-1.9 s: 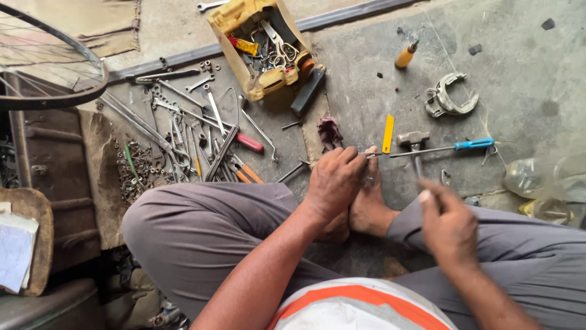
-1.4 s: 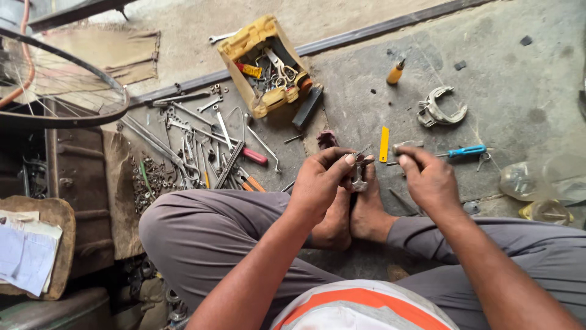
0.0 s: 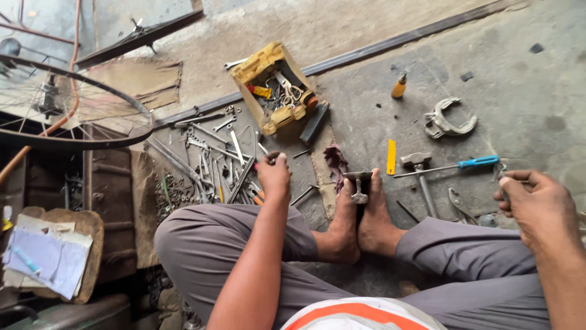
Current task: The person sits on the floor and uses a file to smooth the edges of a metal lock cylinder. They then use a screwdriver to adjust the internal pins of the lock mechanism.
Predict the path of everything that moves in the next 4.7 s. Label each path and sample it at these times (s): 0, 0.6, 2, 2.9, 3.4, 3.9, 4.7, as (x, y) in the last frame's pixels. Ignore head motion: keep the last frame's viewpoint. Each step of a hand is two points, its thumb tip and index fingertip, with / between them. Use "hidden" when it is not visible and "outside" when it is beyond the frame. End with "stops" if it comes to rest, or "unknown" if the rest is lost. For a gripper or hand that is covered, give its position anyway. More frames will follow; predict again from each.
brass lock cylinder: hidden hidden (304, 162) (343, 126) (344, 135) (367, 185) (358, 234)
small silver key: (504, 193) (455, 181) (443, 179) (399, 114) (388, 129) (400, 186) (394, 243)
left hand: (287, 153)/(283, 151) (323, 186)/(323, 184) (308, 163)/(304, 161) (326, 132)/(335, 115) (333, 135)/(343, 121) (363, 195)/(368, 186) (363, 242)/(364, 233)
right hand: (500, 176)/(501, 176) (456, 186)/(459, 179) (441, 185)/(448, 174) (420, 110)/(425, 98) (401, 133)/(406, 120) (414, 185)/(413, 187) (402, 247)/(401, 247)

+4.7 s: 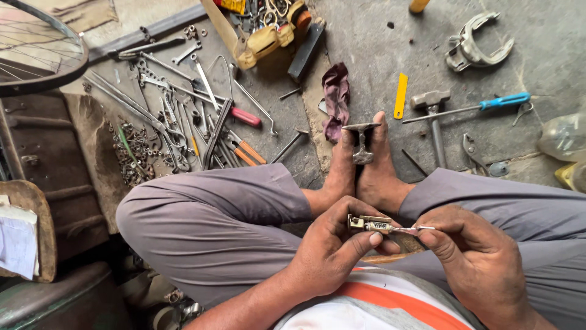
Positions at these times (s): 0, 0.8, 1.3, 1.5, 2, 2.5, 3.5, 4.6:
brass lock cylinder: (371, 224) (375, 235) (369, 236) (375, 237) (377, 238) (379, 230) (378, 248) (379, 234)
small silver key: (414, 229) (404, 239) (402, 242) (407, 246) (409, 244) (410, 240) (411, 255) (410, 244)
left hand: (377, 236)/(379, 223) (380, 245)/(375, 226) (365, 233)/(360, 229) (371, 240)/(369, 235) (374, 240)/(368, 235) (378, 243)/(388, 230) (365, 246)/(385, 239) (381, 247)/(384, 243)
right hand: (425, 237)/(422, 234) (408, 241)/(408, 245) (408, 244)/(413, 253) (418, 240)/(414, 255) (419, 232)/(420, 256) (419, 235)/(418, 254) (417, 261)/(419, 267) (419, 239)/(418, 259)

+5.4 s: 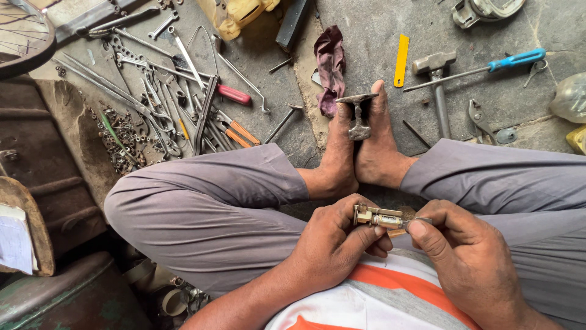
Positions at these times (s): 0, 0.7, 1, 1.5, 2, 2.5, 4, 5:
left hand: (380, 225)/(380, 224) (381, 229)/(381, 229) (376, 222)/(378, 222) (375, 221)/(376, 223) (374, 221)/(374, 224) (374, 222)/(376, 223) (375, 230)/(379, 226) (367, 228)/(381, 225)

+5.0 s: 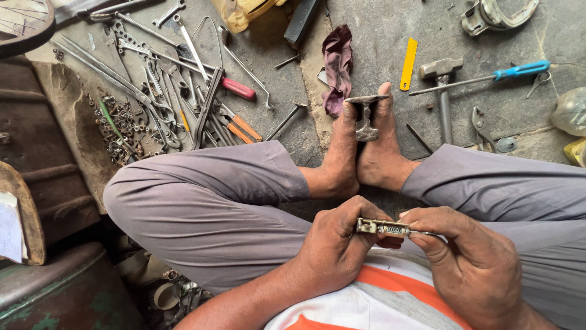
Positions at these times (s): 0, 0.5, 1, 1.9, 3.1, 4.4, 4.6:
brass lock cylinder: (382, 227) (375, 221) (376, 219) (378, 221) (370, 217) (367, 223) (366, 225)
small silver key: (420, 233) (416, 227) (413, 225) (415, 224) (398, 230) (396, 233) (394, 235)
left hand: (370, 228)/(384, 225) (372, 221)/(379, 220) (377, 220)/(378, 219) (396, 239)/(392, 216) (384, 235)/(371, 199) (385, 237)/(363, 212) (382, 235)/(364, 212)
right hand: (414, 236)/(418, 223) (427, 234)/(424, 220) (419, 230)/(422, 221) (406, 231)/(406, 222) (396, 239)/(400, 226) (401, 240)/(399, 232) (404, 237)/(408, 231)

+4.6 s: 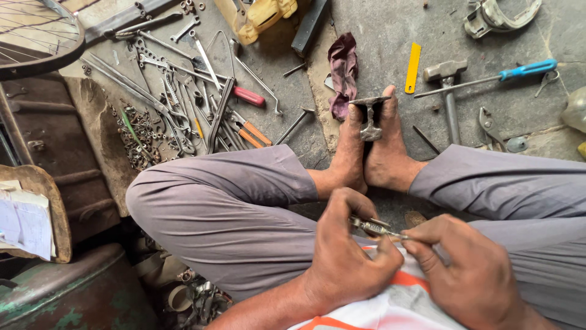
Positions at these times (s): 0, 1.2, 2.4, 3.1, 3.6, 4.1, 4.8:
brass lock cylinder: (369, 225) (371, 224) (355, 204) (366, 211) stops
small silver key: (398, 236) (399, 239) (420, 222) (400, 216) stops
left hand: (385, 236)/(366, 213) (385, 237)/(368, 211) (369, 216)/(351, 193) (379, 225)/(364, 200) (381, 226)/(363, 202) (381, 223)/(363, 190) (378, 224)/(361, 183)
right hand: (408, 238)/(412, 232) (408, 242)/(418, 247) (434, 230)/(429, 221) (402, 227)/(397, 218) (396, 228)/(392, 216) (396, 220)/(392, 224) (392, 215)/(390, 225)

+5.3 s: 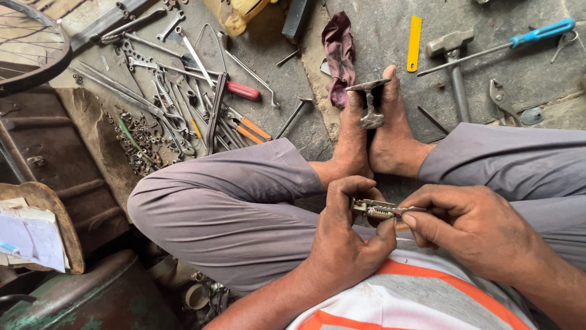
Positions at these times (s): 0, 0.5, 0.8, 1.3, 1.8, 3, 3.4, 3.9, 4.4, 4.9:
brass lock cylinder: (374, 209) (374, 212) (374, 213) (375, 217) (371, 209) (361, 196) (366, 197) (360, 200) (349, 177) (335, 156)
small silver key: (408, 211) (411, 214) (411, 216) (415, 224) (412, 218) (402, 208) (406, 208) (423, 159) outside hidden
left hand: (389, 219)/(368, 183) (390, 223)/(369, 184) (390, 225)/(370, 186) (392, 230)/(370, 192) (387, 221)/(365, 182) (377, 208)/(354, 173) (381, 209)/(357, 166) (373, 212)/(361, 185) (361, 183)/(349, 165) (347, 160)/(334, 143)
right hand: (409, 219)/(403, 218) (405, 222)/(404, 221) (404, 223)/(403, 221) (413, 232)/(409, 228) (408, 227)/(406, 224) (399, 219)/(394, 209) (404, 217)/(401, 218) (436, 169)/(431, 162) outside unknown

